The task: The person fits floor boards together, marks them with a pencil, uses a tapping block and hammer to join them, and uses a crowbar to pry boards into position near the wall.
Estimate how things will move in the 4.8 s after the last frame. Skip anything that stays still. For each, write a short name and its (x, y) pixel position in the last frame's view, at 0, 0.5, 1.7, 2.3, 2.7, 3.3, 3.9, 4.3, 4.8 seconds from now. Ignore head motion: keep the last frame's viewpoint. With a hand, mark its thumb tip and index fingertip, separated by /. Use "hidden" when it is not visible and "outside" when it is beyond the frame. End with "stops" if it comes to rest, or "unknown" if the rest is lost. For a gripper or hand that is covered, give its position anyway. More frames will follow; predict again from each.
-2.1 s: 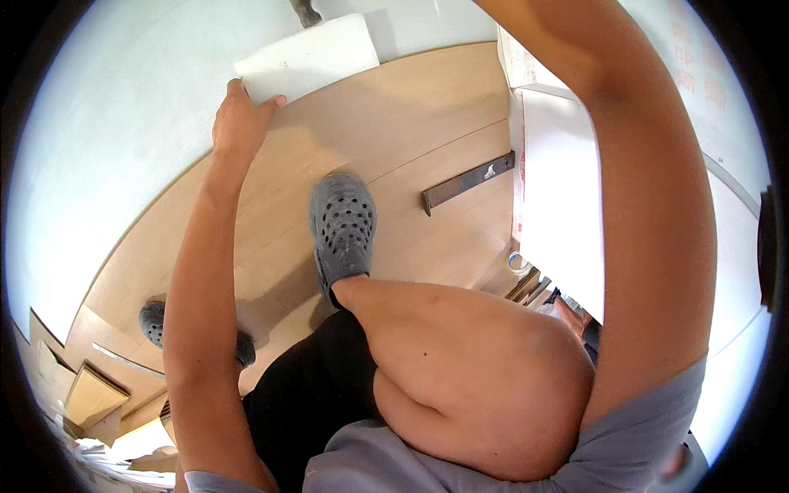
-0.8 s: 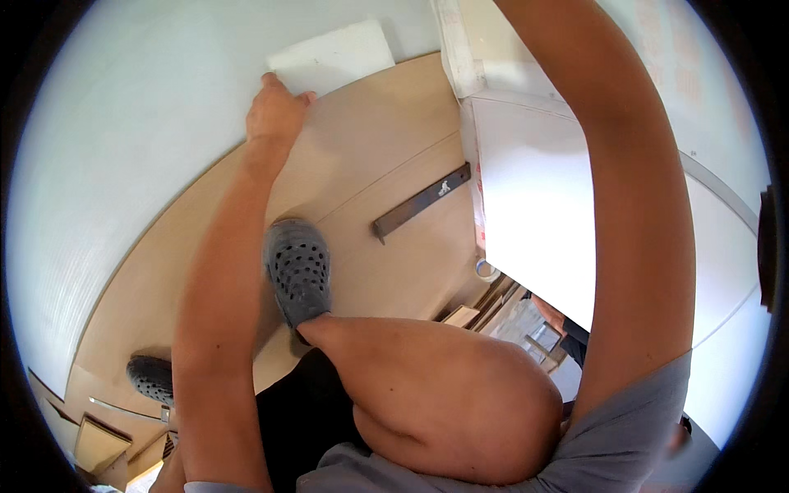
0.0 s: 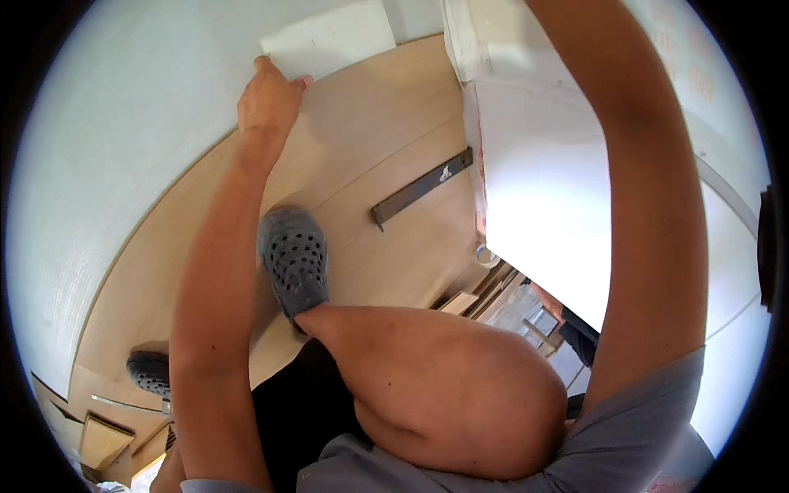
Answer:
white tapping block: (328, 41) (318, 45) (320, 44) (320, 46) (307, 51) (299, 63) (108, 219) stops
claw hammer with yellow-green handle: hidden (320, 6) (398, 56) (424, 49) hidden hidden (81, 160) (84, 174) (82, 182)
red pencil: hidden hidden (435, 46) (463, 39) hidden hidden hidden hidden hidden
left hand: (308, 81)/(269, 74) (302, 81)/(267, 76) (299, 85)/(265, 80) (288, 92)/(270, 36) (269, 98)/(247, 43) (264, 103)/(239, 52) (110, 274)/(72, 231) (113, 257)/(75, 228) (114, 261)/(74, 231)
right hand: outside outside (384, 68)/(403, 66) (409, 56)/(422, 58) outside outside (113, 102)/(123, 82) (87, 108)/(101, 84) (92, 111)/(102, 90)

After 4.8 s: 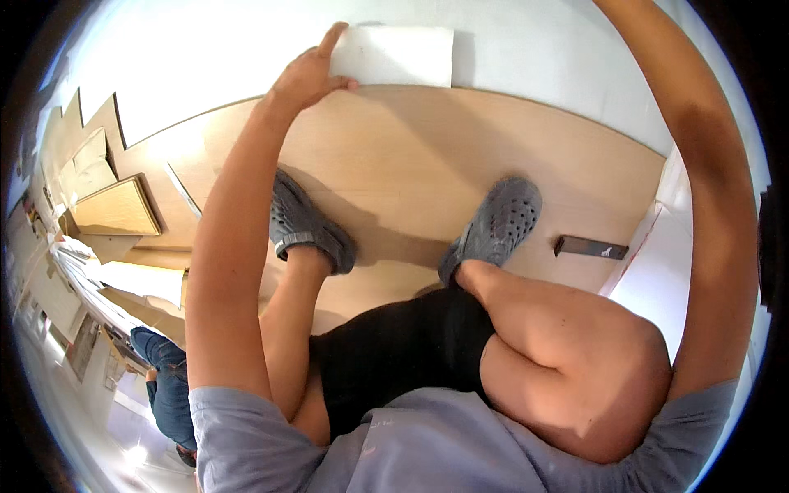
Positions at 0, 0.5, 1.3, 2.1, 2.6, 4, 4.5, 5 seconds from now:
white tapping block: (392, 55) (389, 57) (300, 62) (274, 70) (274, 70) (266, 72) stops
claw hammer with yellow-green handle: (409, 8) (397, 10) outside (291, 23) outside (528, 131) (567, 171) (570, 221)
red pencil: hidden hidden hidden hidden outside (561, 104) (598, 164) (591, 229)
left hand: (354, 84)/(341, 28) (353, 84)/(342, 30) (275, 92)/(269, 39) (252, 99)/(244, 49) (256, 101)/(226, 62) (259, 218)/(233, 196) (221, 239)/(212, 225) (187, 162)/(186, 151)
right hand: outside outside outside outside (369, 9)/outside (541, 146)/(542, 122) (559, 186)/(568, 168) (551, 232)/(561, 223)

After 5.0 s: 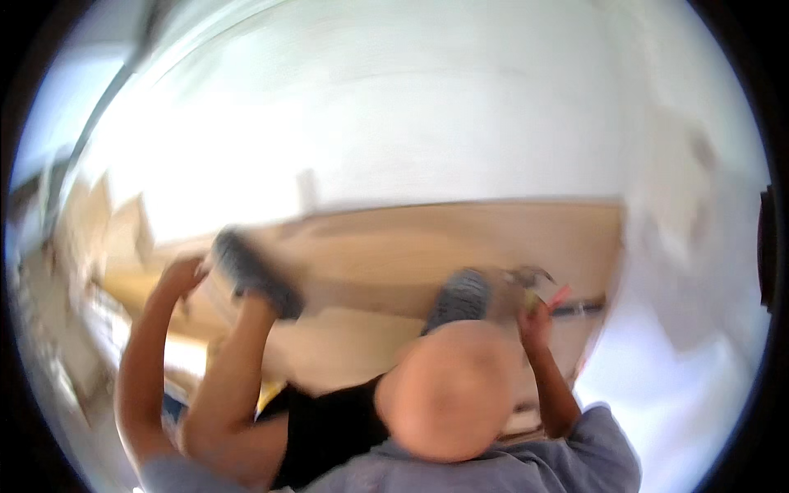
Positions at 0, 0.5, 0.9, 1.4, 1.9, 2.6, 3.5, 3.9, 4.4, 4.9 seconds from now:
claw hammer with yellow-green handle: (531, 297) (513, 361) (527, 357) (530, 367) (530, 367) (534, 348) (524, 342) (584, 291) (560, 292) (589, 302)
red pencil: (558, 298) (519, 372) (531, 376) (577, 327) (591, 278) (553, 348) (534, 357) stops
dark flat metal pull bar: (574, 307) (574, 307) (574, 307) (565, 300) (572, 252) (566, 236) (568, 237) (572, 241) (576, 246) (580, 247)
left hand: (210, 261)/(208, 251) (440, 197)/(449, 190) (520, 217)/(555, 199) (517, 212)/(555, 196) (512, 209)/(552, 194) (572, 209)/(592, 195) (589, 231)/(587, 213) stops
right hand: (522, 308)/(532, 297) (495, 358)/(504, 360) (517, 350)/(522, 353) (572, 289)/(571, 304) (583, 240)/(587, 257) (540, 326)/(539, 331) (501, 354)/(508, 347) (556, 290)/(550, 287) (544, 292)/(535, 294) (561, 295)/(548, 298)

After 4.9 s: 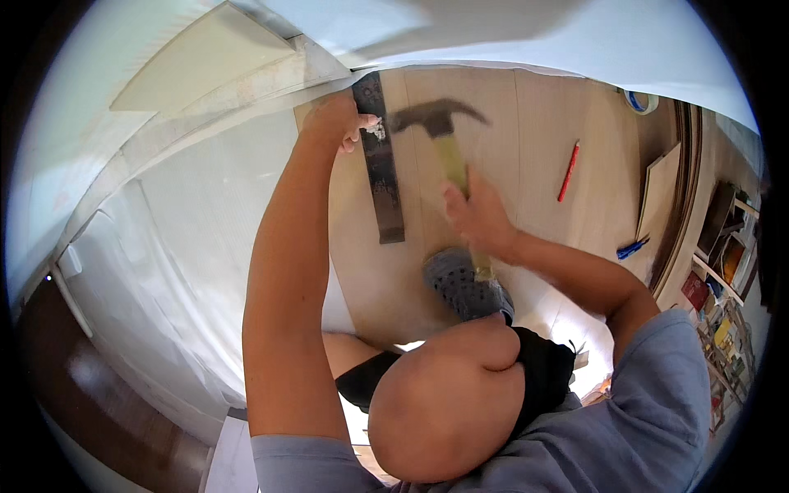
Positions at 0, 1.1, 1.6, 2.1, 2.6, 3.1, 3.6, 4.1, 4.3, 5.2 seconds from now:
white tapping block: hidden hidden (357, 385) (357, 385) (357, 385) (357, 385) (357, 385) (357, 385) (371, 391) (383, 332)
claw hammer with yellow-green handle: (452, 163) (463, 208) (463, 153) (453, 142) (447, 226) (435, 321) stops
dark flat metal pull bar: (381, 160) (376, 167) (385, 215) stops
left hand: (376, 120)/(350, 133) (382, 141)/(359, 141) (283, 429)/(282, 431) (413, 402)/(406, 405) (447, 382)/(432, 391) (455, 384)/(439, 390) (381, 394)/(377, 391) (375, 382)/(377, 381) (392, 390)/(392, 391) (421, 398)/(425, 400)
right hand: (437, 216)/(449, 216) (469, 226)/(477, 221) (499, 185)/(506, 172) (491, 159)/(504, 150) (422, 287)/(435, 276) (427, 394)/(440, 388) (407, 388)/(411, 378) (385, 368)/(383, 361) (382, 378)/(366, 380) (417, 334)/(385, 326)

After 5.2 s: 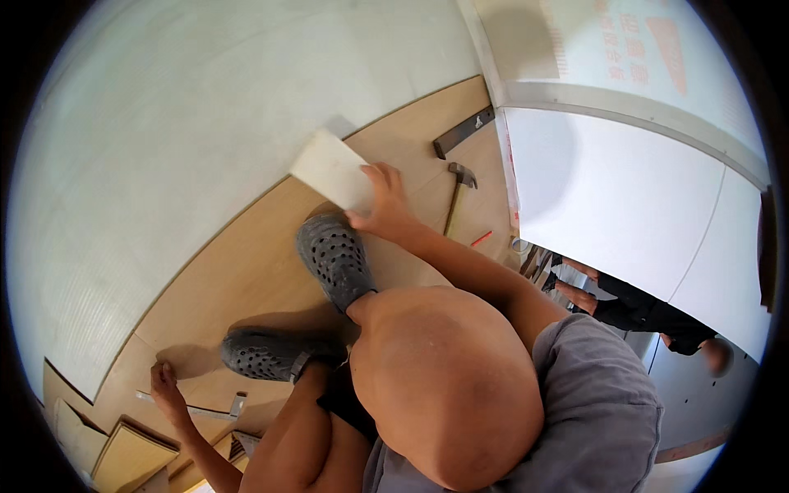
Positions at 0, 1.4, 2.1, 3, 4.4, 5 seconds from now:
white tapping block: (335, 173) (380, 196) stops
dark flat metal pull bar: (465, 131) (462, 139) (445, 78) (438, 75) (430, 135) hidden
tan floor board: (127, 458) (127, 458) hidden hidden outside (124, 485)
left hand: (164, 364)/(167, 372) (182, 380)/(187, 386) (184, 378)/(186, 385) (183, 381)/(186, 388) (162, 434)/(172, 437) (167, 430)/(172, 427)
right hand: (349, 214)/(362, 166) (473, 127)/(474, 132) (453, 62)/(454, 79) (440, 59)/(446, 78) (436, 84)/(439, 91) (288, 106)/(288, 92)

